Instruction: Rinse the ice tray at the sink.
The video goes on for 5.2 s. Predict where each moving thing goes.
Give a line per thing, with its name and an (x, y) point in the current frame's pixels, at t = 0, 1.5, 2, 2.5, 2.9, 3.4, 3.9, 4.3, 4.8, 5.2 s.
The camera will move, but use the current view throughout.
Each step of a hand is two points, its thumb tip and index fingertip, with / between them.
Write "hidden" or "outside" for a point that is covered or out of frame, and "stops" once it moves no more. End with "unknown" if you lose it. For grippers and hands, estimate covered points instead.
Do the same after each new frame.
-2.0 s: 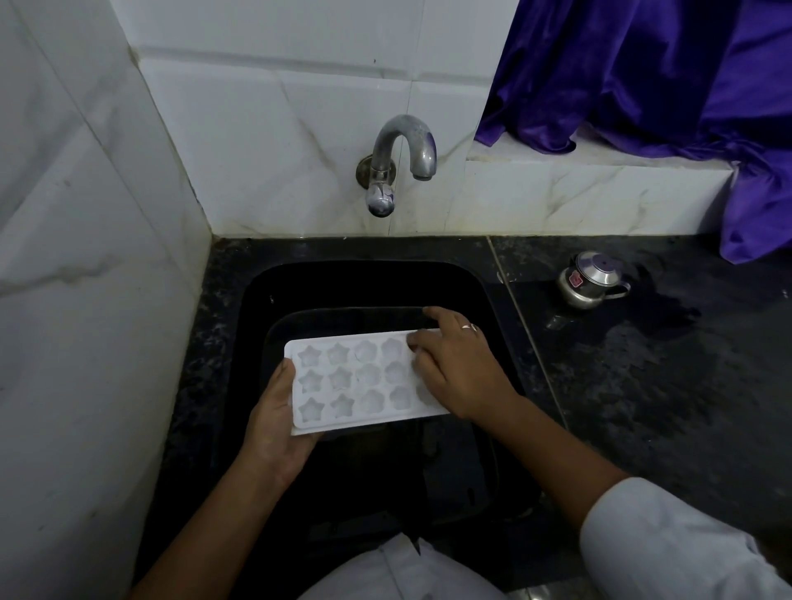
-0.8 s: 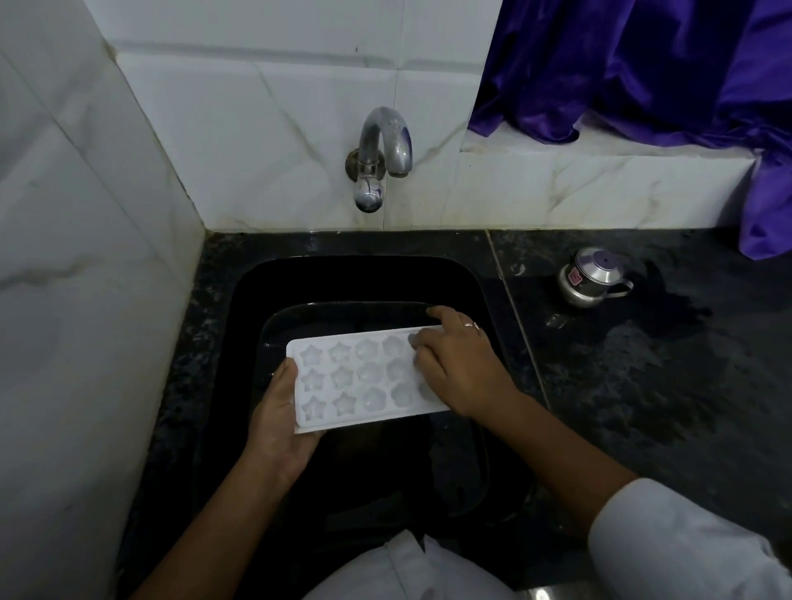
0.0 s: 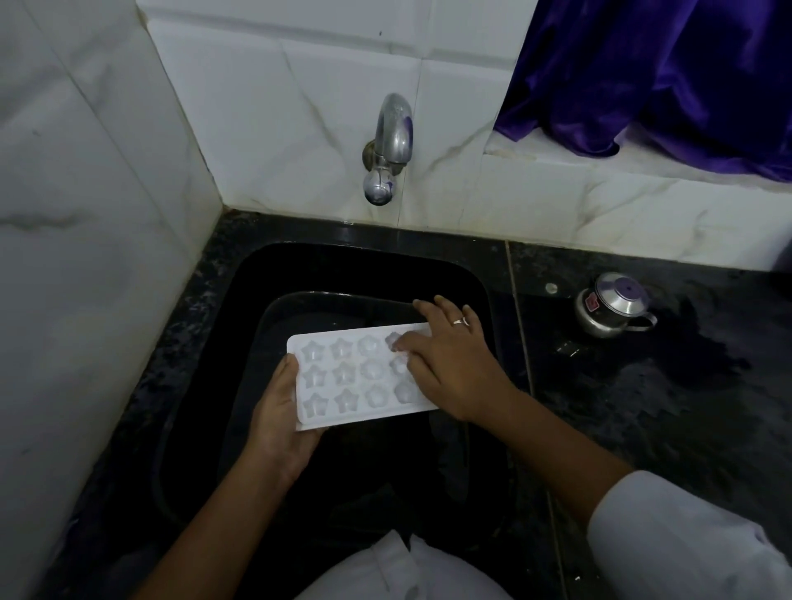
white ice tray: (384, 369) (387, 371) (389, 365) (397, 364) stops
left hand: (296, 355)/(327, 350) (298, 358)/(330, 355) (298, 355)/(331, 353) (305, 354)/(337, 352) (308, 346)/(336, 348) (303, 350)/(336, 349) (310, 349)/(343, 348) stops
right hand: (412, 353)/(398, 349) (420, 355)/(401, 346) (414, 357)/(399, 344) (410, 353)/(403, 345) (396, 359)/(382, 343) (391, 359)/(379, 346) (385, 355)/(380, 346) (397, 359)/(384, 345) (387, 360)/(381, 348) (401, 356)/(386, 342)

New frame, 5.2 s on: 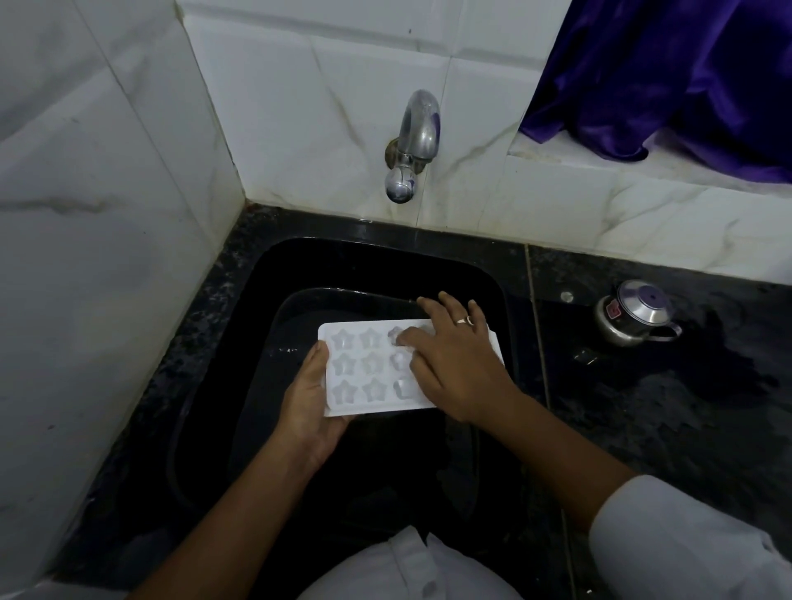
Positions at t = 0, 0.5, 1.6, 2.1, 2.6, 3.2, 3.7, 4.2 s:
white ice tray: (412, 362) (427, 360) (425, 364) (427, 367) (432, 367) (426, 362) (427, 364) (417, 363)
left hand: (326, 342)/(358, 344) (339, 340)/(375, 345) (338, 344)/(369, 349) (335, 344)/(369, 354) (339, 345)/(379, 355) (331, 344)/(370, 351) (336, 346)/(373, 353) (323, 346)/(363, 354)
right hand: (417, 353)/(401, 340) (392, 356)/(385, 340) (389, 362)/(380, 344) (373, 367)/(364, 351) (363, 362)/(360, 350) (361, 368)/(353, 347) (353, 356)/(355, 346) (354, 387)/(343, 367)

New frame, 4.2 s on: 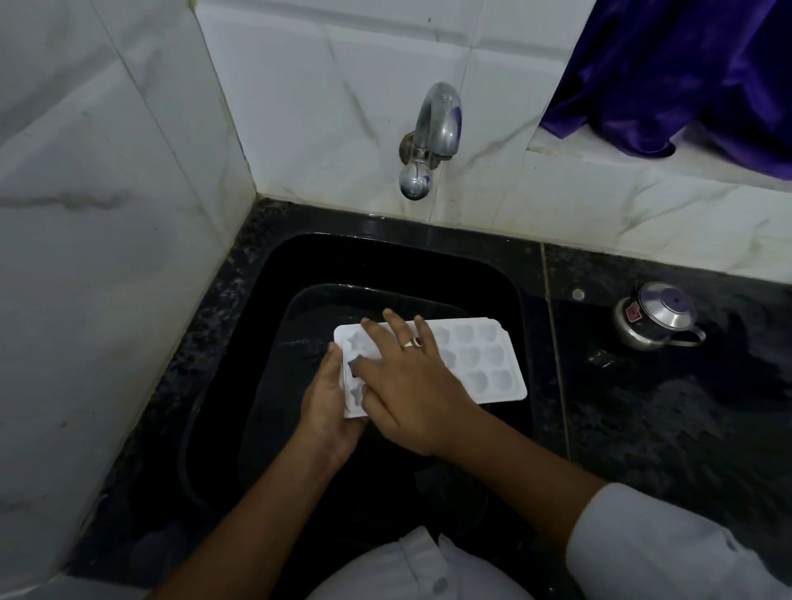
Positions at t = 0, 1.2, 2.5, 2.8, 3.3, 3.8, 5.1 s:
white ice tray: (429, 365) (430, 361) (423, 359) (424, 358) (412, 360) (414, 356) (408, 354)
left hand: (335, 345)/(374, 354) (335, 344)/(374, 349) (323, 341)/(367, 349) (327, 340)/(368, 347) (317, 343)/(362, 347) (318, 341)/(361, 348) (309, 342)/(355, 344)
right hand: (366, 389)/(355, 367) (358, 386)/(357, 373) (387, 379)/(375, 359) (383, 371)/(380, 362) (389, 377)/(375, 359) (382, 385)/(372, 362) (394, 375)/(391, 360)

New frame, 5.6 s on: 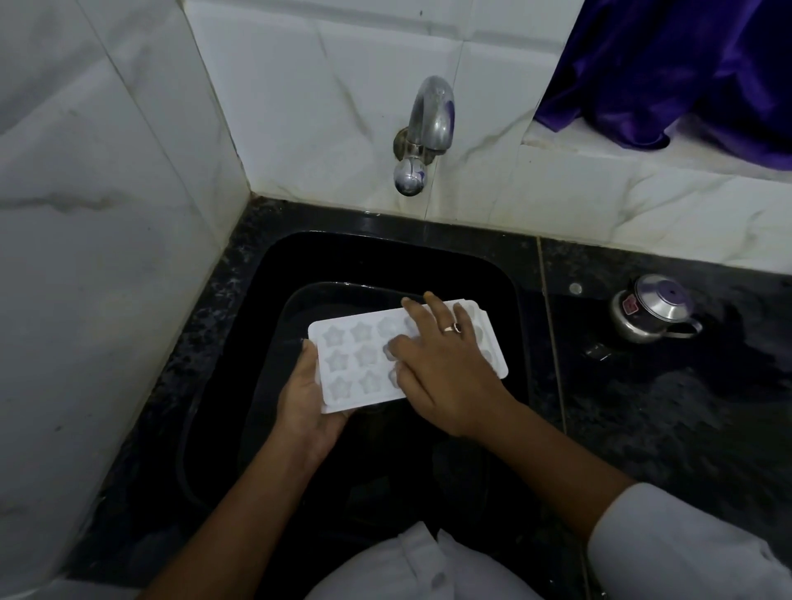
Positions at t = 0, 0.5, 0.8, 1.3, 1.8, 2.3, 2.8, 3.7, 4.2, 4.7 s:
left hand: (307, 340)/(353, 344) (301, 340)/(346, 342) (300, 340)/(344, 341) (309, 341)/(353, 342) (307, 339)/(352, 341) (301, 331)/(339, 334) (305, 331)/(345, 336) stops
right hand: (400, 364)/(393, 356) (405, 373)/(390, 352) (404, 372)/(389, 349) (395, 372)/(390, 358) (401, 364)/(391, 351) (411, 375)/(390, 342) (424, 353)/(413, 344) (427, 355)/(414, 344) (423, 365)/(412, 345) (416, 359)/(414, 351)

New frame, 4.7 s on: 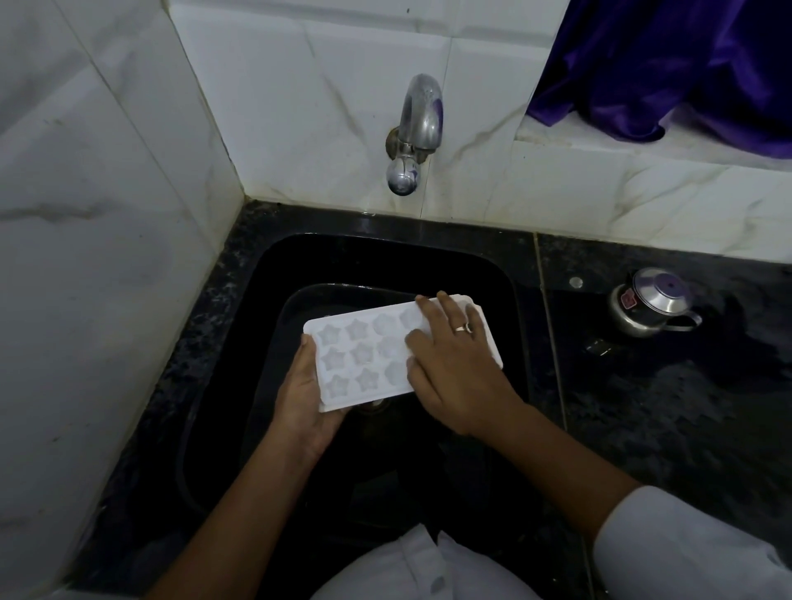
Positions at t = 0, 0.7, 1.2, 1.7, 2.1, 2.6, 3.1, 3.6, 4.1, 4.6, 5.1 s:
white ice tray: (402, 350) (385, 346) (394, 347) (389, 350) (387, 350) (390, 351) (393, 355) (389, 356) (389, 352) (388, 354) (383, 354)
right hand: (413, 360)/(412, 352) (446, 360)/(429, 339) (434, 346)/(430, 341) (436, 356)/(430, 341) (438, 353)/(428, 342) (435, 357)/(427, 343) (437, 356)/(430, 346) (437, 365)/(427, 346) (437, 356)/(427, 344) (439, 354)/(431, 345) (434, 362)/(424, 346)

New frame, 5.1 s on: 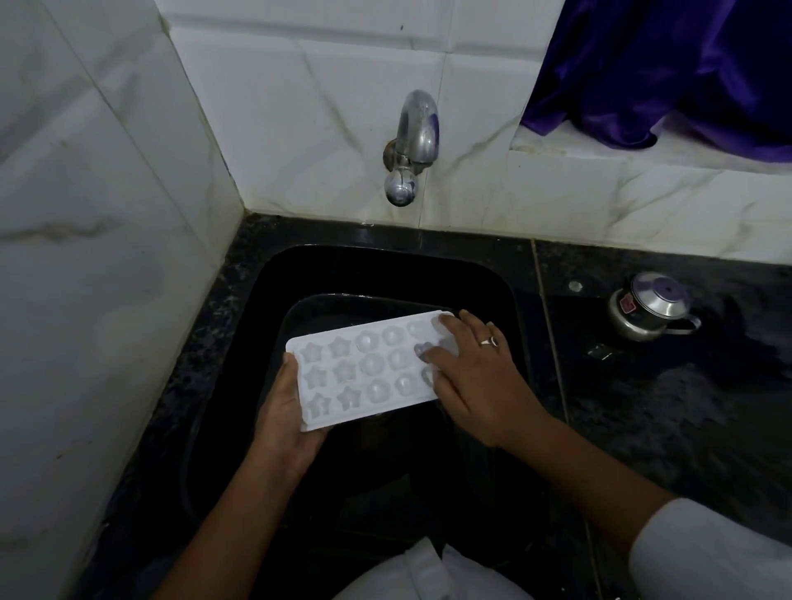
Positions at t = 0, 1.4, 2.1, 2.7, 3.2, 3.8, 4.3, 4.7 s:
right hand: (436, 371)/(425, 355) (451, 363)/(443, 351) (452, 365)/(443, 348) (456, 365)/(445, 351) (458, 358)/(448, 346) (458, 358)/(448, 347) (453, 363)/(441, 349) (453, 357)/(441, 348)

